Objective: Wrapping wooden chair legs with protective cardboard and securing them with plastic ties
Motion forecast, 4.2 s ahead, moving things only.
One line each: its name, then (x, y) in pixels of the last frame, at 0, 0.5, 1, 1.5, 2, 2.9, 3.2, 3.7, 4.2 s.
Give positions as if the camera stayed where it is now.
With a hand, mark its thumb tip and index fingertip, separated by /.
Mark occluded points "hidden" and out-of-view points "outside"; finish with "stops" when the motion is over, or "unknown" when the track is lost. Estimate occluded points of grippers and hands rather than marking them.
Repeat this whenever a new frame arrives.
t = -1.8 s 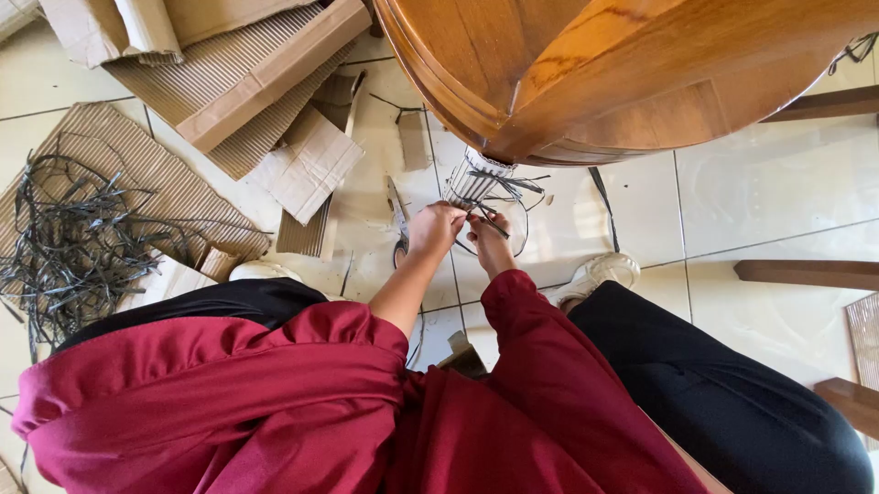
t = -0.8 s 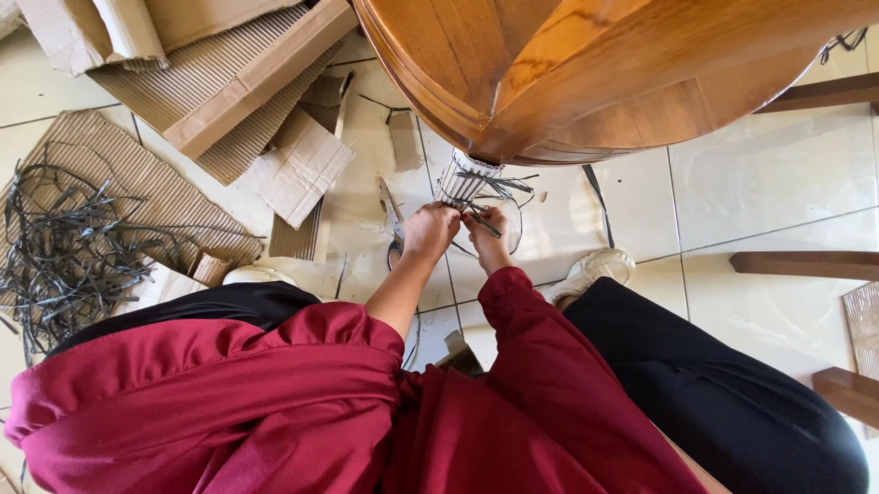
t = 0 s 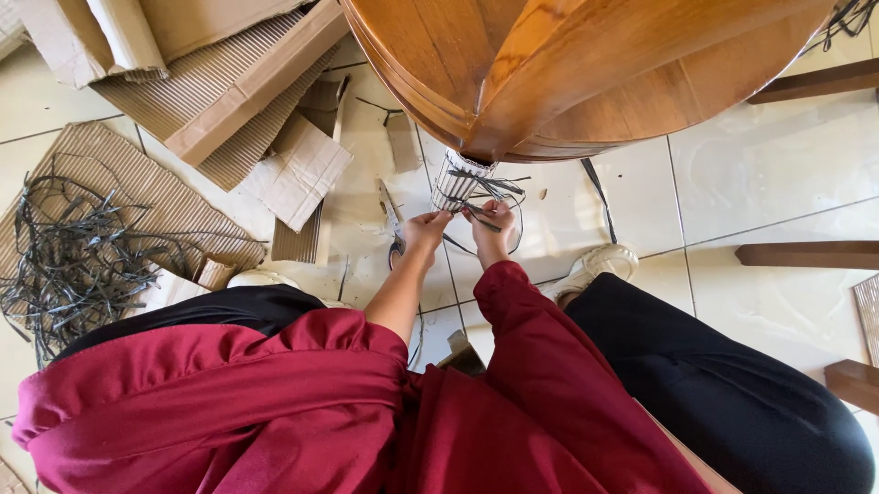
round wooden chair: (577, 58) (577, 58) (577, 58) outside outside outside outside outside outside
black plastic tie: (486, 225) (476, 241) (480, 244) (532, 229) (565, 188) (604, 191) hidden hidden hidden
left hand: (448, 215)/(444, 217) (432, 231)/(425, 220) (423, 195)/(423, 190) (357, 31)/(391, 42) (364, 5)/(421, 31) (459, 103)/(481, 111) (448, 109)/(472, 115) (481, 104)/(475, 108) (440, 83)/(399, 40)
right hand: (466, 209)/(482, 208) (473, 255)/(486, 245) (464, 249)/(467, 249) (538, 188)/(536, 189) (624, 160)/(595, 150) (702, 123)/(654, 134) (690, 117)/(645, 140) (582, 217)/(571, 214) (508, 139)/(471, 136)

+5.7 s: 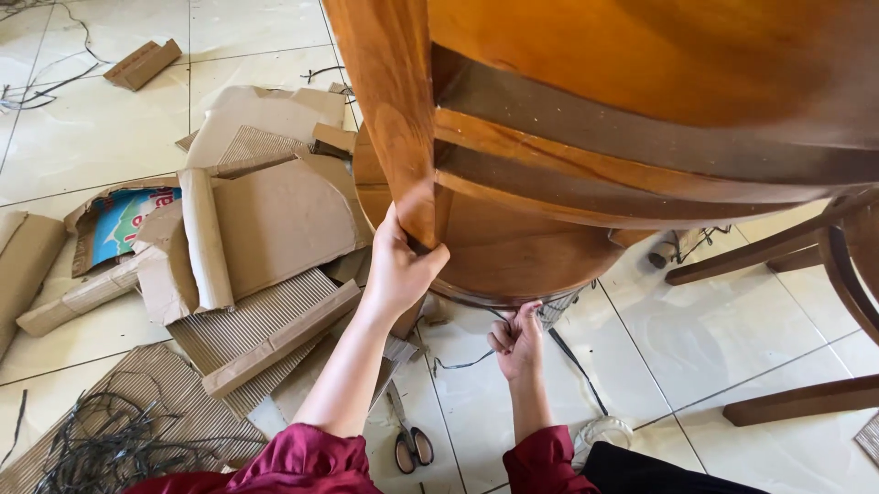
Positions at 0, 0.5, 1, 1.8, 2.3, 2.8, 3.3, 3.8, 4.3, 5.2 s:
round wooden chair: (508, 185) (496, 189) (499, 185) (500, 185) (493, 180) (478, 182) (469, 192) (467, 197) (467, 197) (466, 180)
corrugated cardboard strip: (336, 377) (336, 377) (336, 377) (336, 377) (336, 377) (336, 377) (336, 377) (336, 377) (336, 377) (325, 310)
black plastic tie: (478, 357) (478, 357) (479, 348) (455, 348) (469, 353) (489, 354) (517, 333) (458, 367) (415, 392) (440, 384)
left hand: (443, 252)/(442, 218) (441, 245)/(434, 224) (439, 238)/(427, 220) (437, 235)/(437, 197) (449, 238)/(448, 211) (491, 259)/(477, 231) (528, 286)/(502, 254) (475, 272)/(465, 243) (402, 272)/(397, 261) (431, 286)/(434, 294)
right hand: (542, 306)/(512, 292) (540, 303)/(506, 293) (540, 300)/(508, 288) (502, 311)/(481, 291) (519, 305)/(490, 301) (553, 294)/(531, 330) (558, 299)/(513, 302) (519, 328)/(496, 345) (423, 386)/(429, 397) (431, 378)/(436, 382)

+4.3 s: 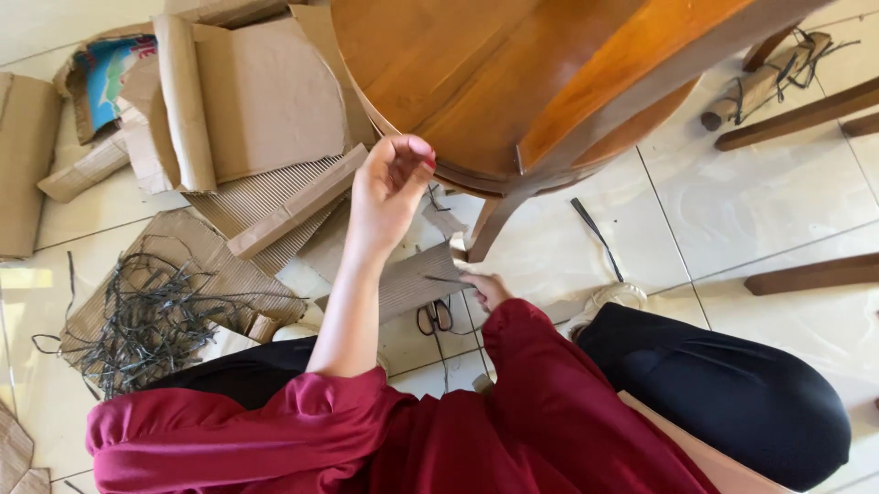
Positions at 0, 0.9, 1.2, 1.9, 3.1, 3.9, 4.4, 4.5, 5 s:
round wooden chair: (515, 55) (521, 29) (513, 32) stops
corrugated cardboard strip: (409, 283) (384, 288) (455, 280) (523, 281) (493, 234) (472, 242) (471, 240) (471, 243) (465, 250)
black plastic tie: (450, 281) (476, 276) (521, 264) (567, 238) (528, 242) (499, 258) (506, 243) (519, 235) (500, 268)
left hand: (435, 165)/(429, 151) (468, 177)/(471, 185) (494, 210)/(477, 195) (515, 258)/(522, 239) (490, 199)/(466, 176) (483, 192)/(468, 210) (469, 208)/(461, 197) (478, 231)/(457, 201) (468, 237)/(448, 206)
right hand: (458, 276)/(465, 285) (467, 270)/(472, 274) (505, 258)/(522, 265) (576, 221)/(577, 212) (515, 204)/(547, 186) (478, 218)/(491, 201) (505, 229)/(511, 212) (522, 229)/(529, 217) (499, 231)/(495, 222)

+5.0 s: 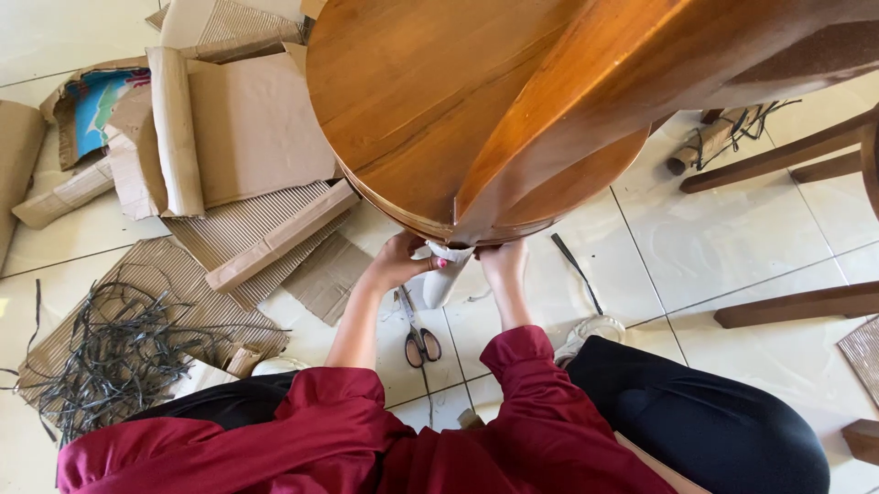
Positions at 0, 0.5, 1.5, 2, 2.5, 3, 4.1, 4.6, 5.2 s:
corrugated cardboard strip: (444, 276) (442, 274) (444, 274) (438, 273) (440, 275) (439, 276) (450, 260) (449, 255) (446, 254)
black plastic tie: (478, 294) (468, 290) (454, 286) (455, 280) (455, 295) (464, 294) (430, 270) (442, 272) (440, 272)
left hand: (446, 264)/(428, 233) (441, 254)/(432, 242) (431, 258)/(439, 244) (429, 254)/(430, 239) (439, 241)/(438, 236) (442, 244)/(442, 233) (452, 287)/(452, 282) (459, 282)/(462, 279) (460, 272)/(461, 269)
right hand: (477, 257)/(473, 249) (461, 275)/(463, 235) (431, 267)/(445, 248) (440, 251)/(464, 232) (435, 259)/(451, 235) (448, 271)/(448, 249) (443, 248)/(464, 235) (463, 265)/(468, 223) (470, 260)/(473, 245)

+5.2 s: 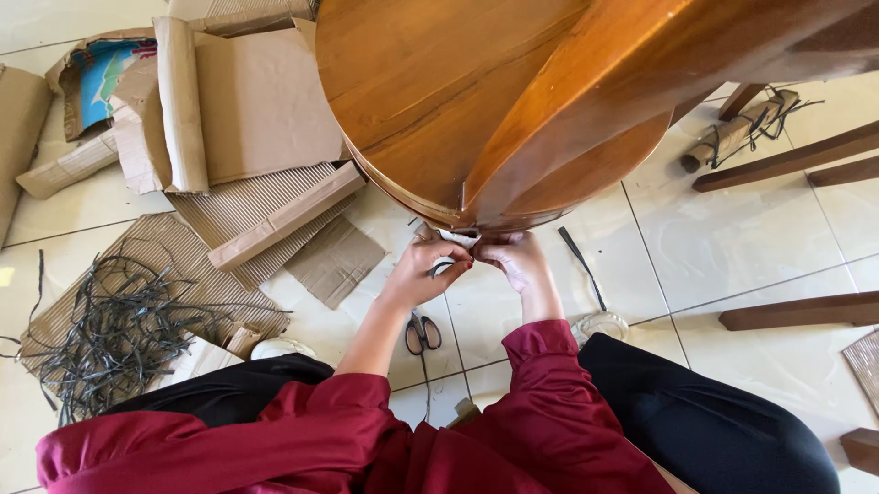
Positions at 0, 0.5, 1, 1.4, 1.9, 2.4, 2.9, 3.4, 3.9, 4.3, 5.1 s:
corrugated cardboard strip: (453, 247) (455, 240) (459, 245) (462, 247) (456, 242) (461, 245) (461, 244) (461, 247) (453, 265) stops
black plastic tie: (446, 265) (467, 262) (497, 273) (493, 275) (483, 260) (477, 270) (469, 274) (473, 256) (466, 253) (468, 253) (442, 245)
left hand: (467, 267)/(469, 263) (474, 262)/(480, 259) (460, 264)/(483, 252) (461, 265)/(486, 259) (474, 253)/(483, 259) (477, 261)/(482, 264) (472, 258)/(477, 263) (467, 265)/(469, 268) (461, 255)/(456, 252) (453, 249)/(447, 246) (440, 236)/(435, 238)
right hand: (476, 254)/(480, 239) (473, 249)/(476, 236) (481, 257)/(481, 241) (494, 266)/(489, 258) (476, 278)/(477, 273) (494, 264)/(488, 260) (488, 250)/(479, 256) (480, 253)/(484, 249) (476, 256)/(483, 252) (485, 251)/(487, 253) (452, 281)/(456, 286)

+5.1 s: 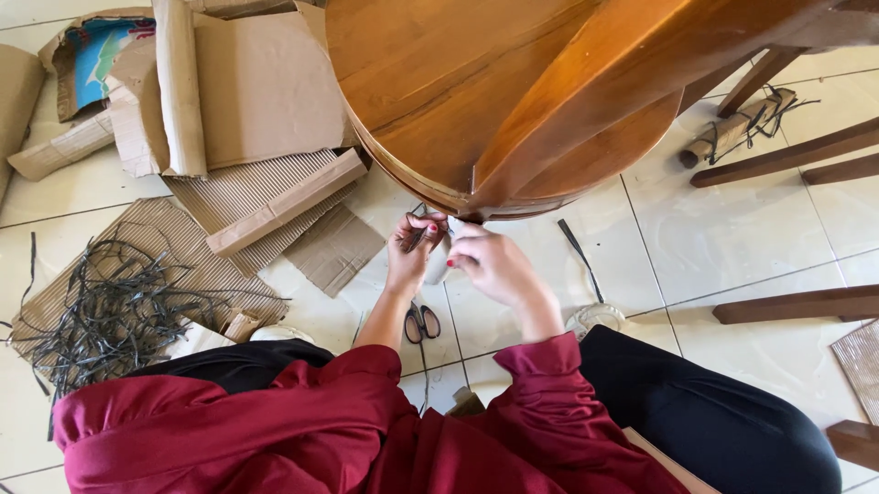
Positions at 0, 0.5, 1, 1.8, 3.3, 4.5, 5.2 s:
black plastic tie: (437, 229) (436, 228) (452, 236) (451, 239) (471, 240) (436, 216) (431, 208)
left hand: (434, 222)/(429, 224) (433, 219)/(427, 221) (432, 218)/(428, 218) (442, 224)/(435, 223) (468, 239)/(459, 232) (447, 222)/(444, 241) (454, 225)/(446, 228)
right hand: (447, 262)/(452, 268) (446, 270)/(445, 276) (476, 257)/(482, 266) (457, 266)/(463, 276) (474, 267)/(484, 274) (461, 236)/(451, 238) (459, 237)/(456, 233)

